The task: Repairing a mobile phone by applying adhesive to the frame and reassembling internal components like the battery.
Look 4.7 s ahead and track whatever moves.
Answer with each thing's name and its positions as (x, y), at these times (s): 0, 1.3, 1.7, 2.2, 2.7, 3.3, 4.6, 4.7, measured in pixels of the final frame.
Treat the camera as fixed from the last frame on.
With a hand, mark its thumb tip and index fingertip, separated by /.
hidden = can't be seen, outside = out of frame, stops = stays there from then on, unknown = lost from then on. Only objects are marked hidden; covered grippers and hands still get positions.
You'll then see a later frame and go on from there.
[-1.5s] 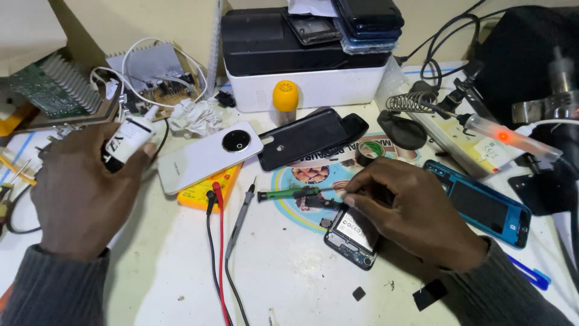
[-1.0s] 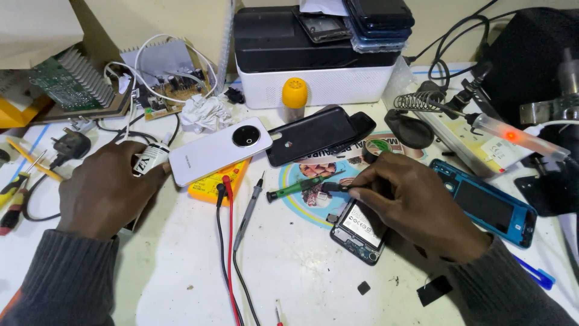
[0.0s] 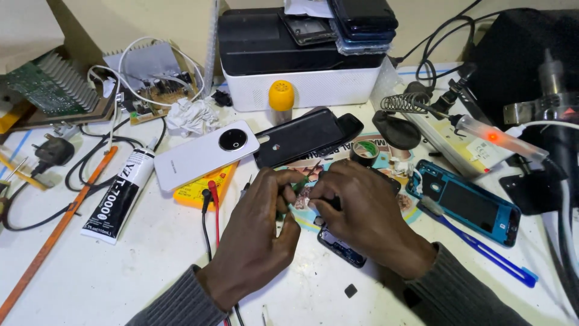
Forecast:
left hand: (285, 220)/(301, 181) (323, 222)/(320, 222) (323, 221)/(321, 218) (325, 226)/(327, 213) (329, 223)/(325, 211) (325, 226)/(324, 220) (327, 226)/(330, 221) (328, 227)/(329, 220)
right hand: (314, 202)/(315, 203) (349, 211)/(347, 205) (327, 232)/(326, 215) (328, 230)/(329, 220) (330, 228)/(328, 218) (347, 213)/(339, 195) (336, 223)/(333, 222) (335, 223)/(332, 223)

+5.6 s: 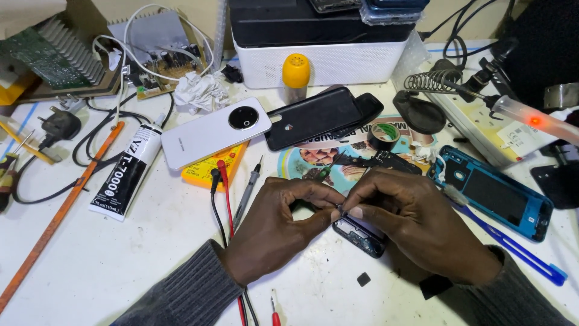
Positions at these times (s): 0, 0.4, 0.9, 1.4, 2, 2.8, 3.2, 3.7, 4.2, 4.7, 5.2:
tiny square metal phone component: (341, 209) (342, 209) (342, 206) (344, 207) (344, 207) (345, 210) (343, 208) (341, 207) (344, 206) (348, 204) (354, 203)
left hand: (342, 209)/(347, 209) (344, 211)/(346, 207) (344, 209)/(345, 201) (344, 211)/(345, 192) (343, 203)/(347, 203) (344, 205)/(348, 205) (344, 207)/(347, 201) (339, 204)/(345, 203) (342, 205)/(342, 202) (330, 196)/(337, 190) (322, 190)/(331, 183)
right hand: (350, 207)/(345, 212) (347, 210)/(348, 207) (346, 213)/(350, 205) (349, 208)/(354, 196) (358, 200)/(356, 195) (347, 212)/(353, 218) (349, 207)/(349, 213) (358, 203)/(350, 205) (349, 212)/(346, 206) (353, 210)/(354, 210) (361, 204)/(365, 213)

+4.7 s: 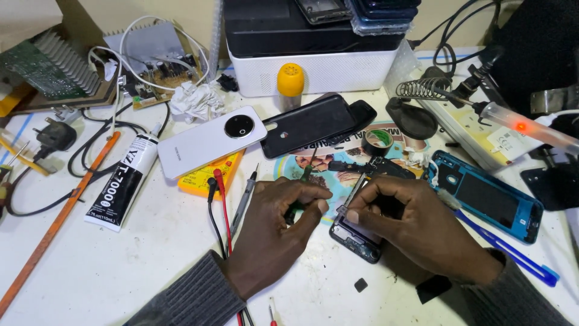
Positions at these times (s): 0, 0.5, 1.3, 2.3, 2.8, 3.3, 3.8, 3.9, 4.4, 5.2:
small black circuit board: (347, 167) (347, 167) (347, 167) (348, 170) (323, 210) (324, 212) (326, 216) stops
left hand: (325, 204)/(332, 197) (317, 197)/(326, 191) (346, 217)/(345, 222) (332, 175)/(344, 154) (307, 204)/(324, 194) (311, 214)/(327, 198) (319, 214)/(330, 199) (319, 213)/(330, 199) (321, 211)/(330, 199) (327, 222)/(332, 202)
right hand: (348, 216)/(350, 216) (356, 211)/(360, 219) (353, 211)/(357, 221) (356, 214)/(361, 214) (346, 230)/(348, 229) (340, 220)/(341, 213) (337, 218)/(339, 213) (337, 218)/(340, 214) (331, 230)/(334, 216) (331, 230)/(334, 214)

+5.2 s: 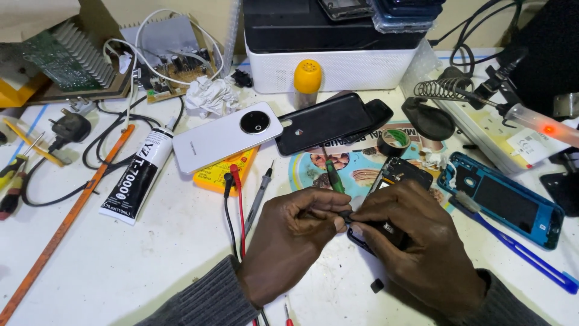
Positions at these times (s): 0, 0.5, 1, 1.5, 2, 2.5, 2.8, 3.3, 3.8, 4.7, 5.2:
small black circuit board: (344, 218) (339, 207) (337, 225) (318, 225) (348, 232) (349, 236) (352, 235) (350, 231) (363, 239) (365, 195) (373, 216)
green precision screwdriver: (334, 177) (334, 177) (334, 177) (316, 170) (328, 181) stops
left hand: (346, 222)/(351, 201) (323, 207)/(333, 188) (314, 206)/(341, 183) (301, 202)/(333, 185) (339, 228)/(351, 211) (341, 230)/(360, 216) (338, 231)/(360, 210) (347, 240)/(355, 233) (353, 235)/(355, 229) (352, 198)/(354, 184) (370, 213)/(376, 210)
right hand: (351, 229)/(354, 214) (368, 219)/(364, 211) (367, 230)/(366, 223) (371, 225)/(370, 218) (360, 238)/(365, 229) (358, 244)/(360, 234) (363, 240)/(367, 233) (376, 227)/(379, 220) (375, 230)/(377, 223) (378, 228)/(379, 221) (381, 229)/(385, 216)

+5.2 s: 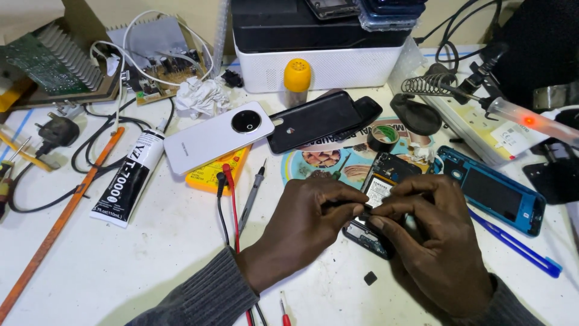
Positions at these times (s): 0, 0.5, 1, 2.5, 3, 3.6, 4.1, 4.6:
left hand: (363, 206)/(369, 203) (358, 209)/(371, 196) (358, 211)/(372, 197) (354, 213)/(368, 204) (350, 212)/(360, 216) (352, 222)/(366, 216) (356, 219)/(367, 210) (357, 219)/(368, 207)
right hand: (374, 221)/(378, 209) (372, 218)/(374, 212) (371, 218)/(378, 212) (361, 228)/(367, 219) (369, 225)/(372, 217) (365, 225)/(366, 218) (364, 225)/(368, 209) (367, 224)/(371, 207)

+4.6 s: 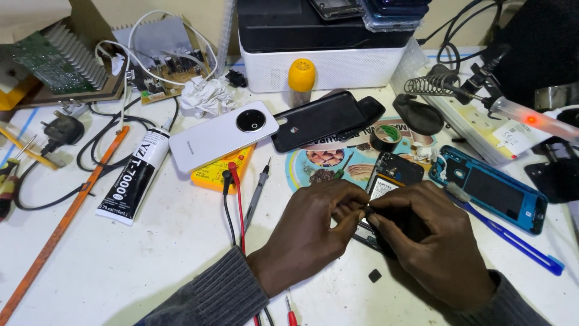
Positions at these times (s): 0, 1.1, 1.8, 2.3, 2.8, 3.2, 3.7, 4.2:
small black circuit board: (366, 209) (376, 215) (385, 218) (383, 220) (378, 216) stops
left hand: (361, 215)/(372, 203) (368, 218)/(376, 202) (374, 218)/(380, 208) (374, 217)/(380, 207) (367, 219)/(375, 207) stops
right hand: (370, 220)/(374, 204) (395, 213)/(385, 204) (397, 217)/(390, 210) (398, 219)/(389, 212) (402, 225)/(385, 213) (383, 228)/(384, 214) (377, 222)/(379, 218) (377, 219)/(375, 219)

